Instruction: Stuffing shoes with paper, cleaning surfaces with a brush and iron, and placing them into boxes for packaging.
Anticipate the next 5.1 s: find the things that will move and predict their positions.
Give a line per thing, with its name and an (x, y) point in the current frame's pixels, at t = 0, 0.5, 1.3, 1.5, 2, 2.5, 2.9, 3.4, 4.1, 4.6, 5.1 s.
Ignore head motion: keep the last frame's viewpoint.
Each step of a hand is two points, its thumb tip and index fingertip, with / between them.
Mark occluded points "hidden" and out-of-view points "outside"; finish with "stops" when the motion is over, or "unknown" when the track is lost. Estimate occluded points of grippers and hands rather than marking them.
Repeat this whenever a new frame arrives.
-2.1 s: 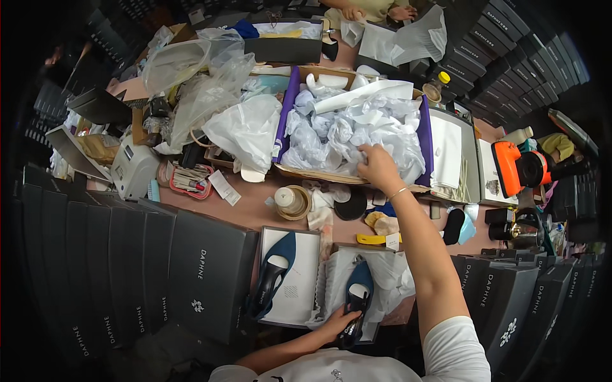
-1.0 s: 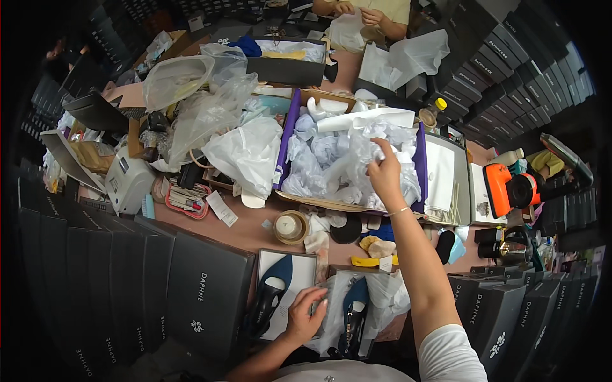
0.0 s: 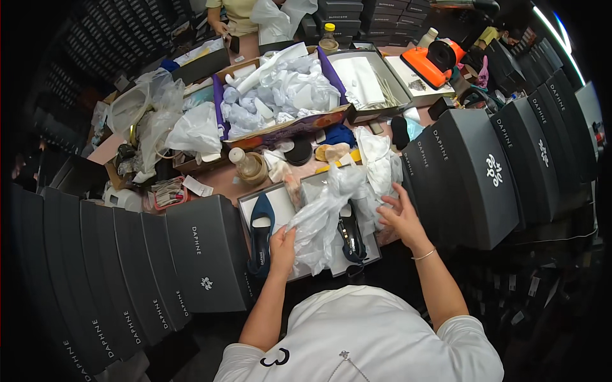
large white tissue paper sheet: (323, 218) (326, 199) (347, 219) (338, 206) (298, 214) (294, 226) (298, 223) (305, 223) (288, 191) (306, 215) (321, 225)
torn white tissue paper piece: hidden hidden (207, 200) (214, 176) (220, 177) stops
left hand: (295, 229)/(302, 225) (328, 224)/(305, 200) (201, 184)/(200, 180) (242, 185)/(230, 169) (277, 213)/(270, 205) (278, 229)/(283, 226) (284, 227)/(290, 225) (299, 229)/(299, 224) (267, 197)/(290, 191) (305, 227)/(307, 215) (299, 223)/(303, 218)
right hand: (381, 208)/(388, 191) (328, 199)/(326, 216) (354, 191)/(344, 190) (342, 194)/(327, 192) (283, 156)/(282, 151) (255, 89)/(261, 93) (243, 140)/(244, 140) (324, 93)/(328, 84) (311, 217)/(307, 209) (317, 205)/(320, 189) (371, 177)/(373, 171)

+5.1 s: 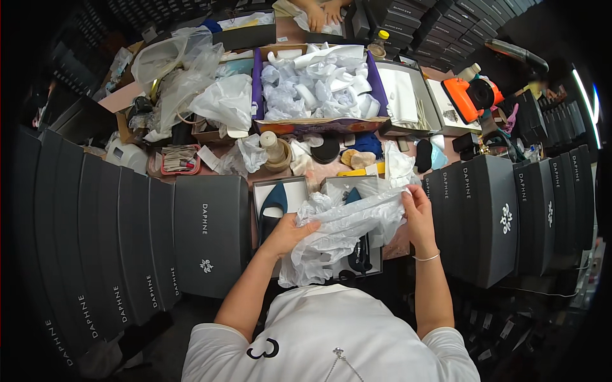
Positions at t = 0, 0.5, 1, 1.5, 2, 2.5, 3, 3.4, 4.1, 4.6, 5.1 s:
large white tissue paper sheet: (339, 229) (326, 227) (323, 232) (305, 237) (340, 246) (304, 186) (319, 195) (331, 217) (345, 221) (339, 218) (318, 238)
left hand: (317, 223)/(319, 218) (321, 236)/(316, 211) (306, 231)/(309, 216) (313, 224)/(302, 191) (330, 238)/(331, 231) (302, 191)/(299, 187) (320, 206)/(315, 185) (318, 214)/(324, 206) (341, 223)/(343, 208) (339, 233)/(335, 220) (316, 235)/(320, 219)
right hand: (400, 195)/(401, 189) (362, 208)/(366, 212) (356, 239)/(360, 186) (345, 257)/(341, 244) (332, 246)/(339, 256) (340, 159)/(358, 133) (326, 200)/(325, 196) (356, 225)/(351, 210) (352, 218)/(347, 209) (349, 218)/(344, 202) (339, 258)/(327, 237)

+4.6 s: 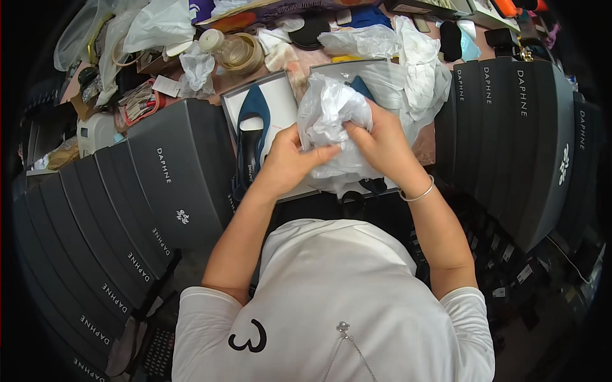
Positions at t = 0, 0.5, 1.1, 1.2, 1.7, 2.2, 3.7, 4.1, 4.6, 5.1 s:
blue pointed slingback shoe: (361, 91) (361, 91) (361, 91) (361, 91) (361, 91) (361, 91) (366, 135) (362, 135) stops
large white tissue paper sheet: (334, 126) (309, 154) (321, 150) (326, 148) (333, 157) (324, 163) (364, 119) (361, 120) (362, 114) (358, 115)
left hand: (336, 149)/(331, 128) (302, 155)/(310, 129) (303, 151)/(317, 125) (306, 146)/(315, 125) (310, 159)/(315, 147) (316, 167)/(314, 160) (363, 167)/(357, 156) (366, 178)/(362, 167) (366, 179)/(361, 161) (369, 184)/(358, 156)
right hand: (349, 126)/(340, 103) (339, 184)/(316, 158) (353, 149)/(334, 132) (360, 144)/(347, 127) (331, 147)/(301, 137) (318, 189)/(324, 146) (362, 128)/(369, 113) (363, 126)/(359, 116) (361, 122)/(368, 82) (368, 113)/(355, 86)

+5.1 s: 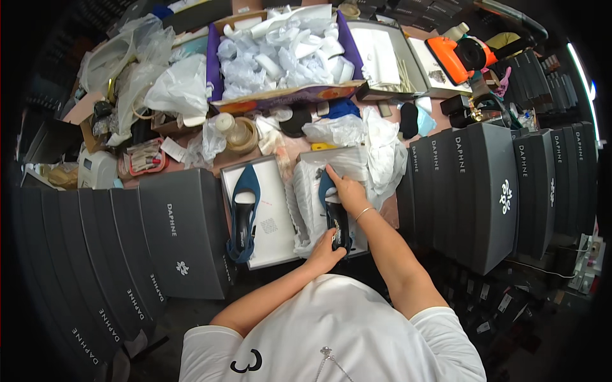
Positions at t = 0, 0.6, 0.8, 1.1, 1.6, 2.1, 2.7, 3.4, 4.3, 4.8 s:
torn white tissue paper piece: (207, 144) (207, 144) (207, 144) (200, 147) (271, 189) (314, 198) (299, 199) (310, 251) (292, 236) (311, 249)
torn white tissue paper piece: (335, 131) (290, 153) (277, 194) (291, 214) (286, 210) (309, 211) (302, 212) (309, 258) (293, 242) (309, 253)
left hand: (342, 249)/(332, 227) (296, 195)/(297, 179) (279, 194)/(286, 188) (280, 213)/(284, 207) (272, 205)/(277, 191) (269, 207)/(274, 198) (290, 216)/(270, 193) (291, 229)/(294, 221) (296, 218)/(299, 209) (302, 248)/(309, 224)
right hand: (339, 190)/(329, 168) (311, 163)/(314, 160) (286, 193)/(277, 175) (219, 150)/(207, 143) (295, 279)/(283, 270) (356, 178)/(346, 178) (317, 227)/(302, 201) (377, 239)/(367, 203) (321, 238)/(295, 221) (327, 267)/(304, 220)

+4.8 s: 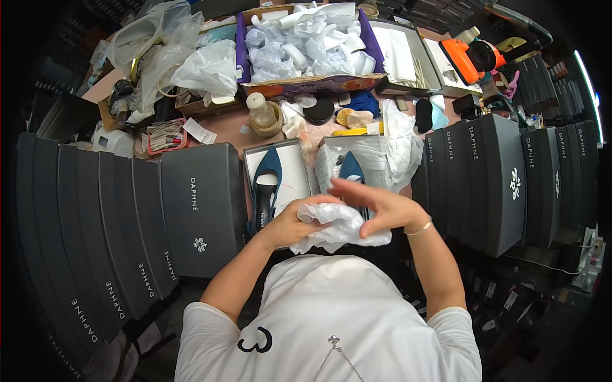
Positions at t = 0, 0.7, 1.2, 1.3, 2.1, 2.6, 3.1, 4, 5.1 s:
blue pointed slingback shoe: (352, 181) (352, 181) (352, 181) (352, 181) (352, 181) (352, 181) (352, 181) (352, 181) (352, 196)
blue pointed slingback shoe: (265, 189) (265, 189) (265, 189) (265, 189) (262, 190) (278, 195) (299, 196) (286, 207) (272, 207)
torn white tissue paper piece: (337, 225) (330, 212) (335, 213) (341, 222) (286, 191) (275, 180) (295, 177) (286, 188) (274, 191)
torn white tissue paper piece: (337, 227) (330, 212) (335, 213) (341, 222) (286, 191) (275, 180) (295, 177) (286, 188) (274, 191)
white fabric dust bag: (403, 143) (403, 143) (403, 143) (403, 143) (403, 143) (403, 143) (403, 143) (403, 143) (162, 157)
left hand: (328, 224)/(336, 201) (320, 216)/(327, 203) (313, 216)/(321, 205) (316, 224)/(323, 212) (272, 221)/(259, 204) (289, 209)/(266, 196) (301, 215)/(281, 192) (293, 229)/(287, 207) (178, 205)/(166, 191)
right hand: (356, 238)/(333, 194) (346, 234)/(339, 183) (358, 214)/(353, 201) (350, 217)/(347, 208) (281, 198)/(282, 182) (280, 181)/(276, 170) (291, 188)/(292, 167) (288, 190)/(303, 157) (355, 225)/(363, 206)

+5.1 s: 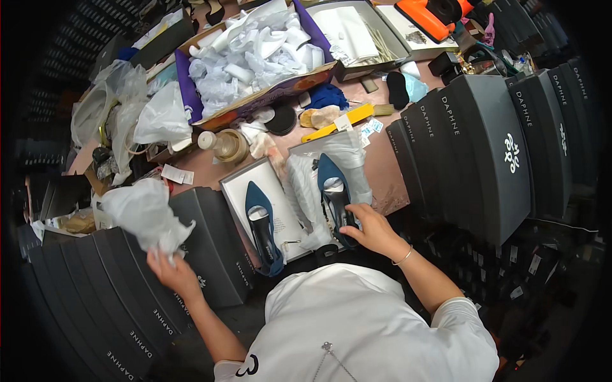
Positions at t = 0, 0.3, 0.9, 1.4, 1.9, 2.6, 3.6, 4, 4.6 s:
blue pointed slingback shoe: (336, 199) (342, 194) (326, 200) (318, 232) (303, 254) (302, 258) (291, 259) (288, 259) (309, 253)
large white tissue paper sheet: (333, 185) (339, 183) (324, 182) (305, 213) hidden hidden hidden hidden hidden
white fabric dust bag: (145, 215) (165, 217) (216, 174) stops
black cleaning pad: (397, 90) (397, 90) (397, 90) (397, 90) (397, 90) (397, 90) (348, 97) (292, 121) (305, 206)
yellow strip with white label: (338, 124) (338, 124) (338, 124) (338, 124) (330, 126) (332, 132) (329, 135) hidden hidden
left hand: (171, 251)/(158, 242) (166, 249)/(142, 236) (326, 210)/(316, 183) (326, 227)/(290, 213) (265, 243)/(322, 221) (276, 240)/(309, 224) (266, 238)/(294, 222) (257, 248)/(285, 225) (279, 241)/(306, 223)
right hand: (342, 231)/(347, 208) (346, 240)/(349, 210) (333, 262)/(335, 234) (321, 216)/(306, 178) (358, 113)/(352, 107) (346, 109)/(349, 106) (353, 106)/(351, 88) (292, 124)/(288, 112) (310, 245)/(305, 241)

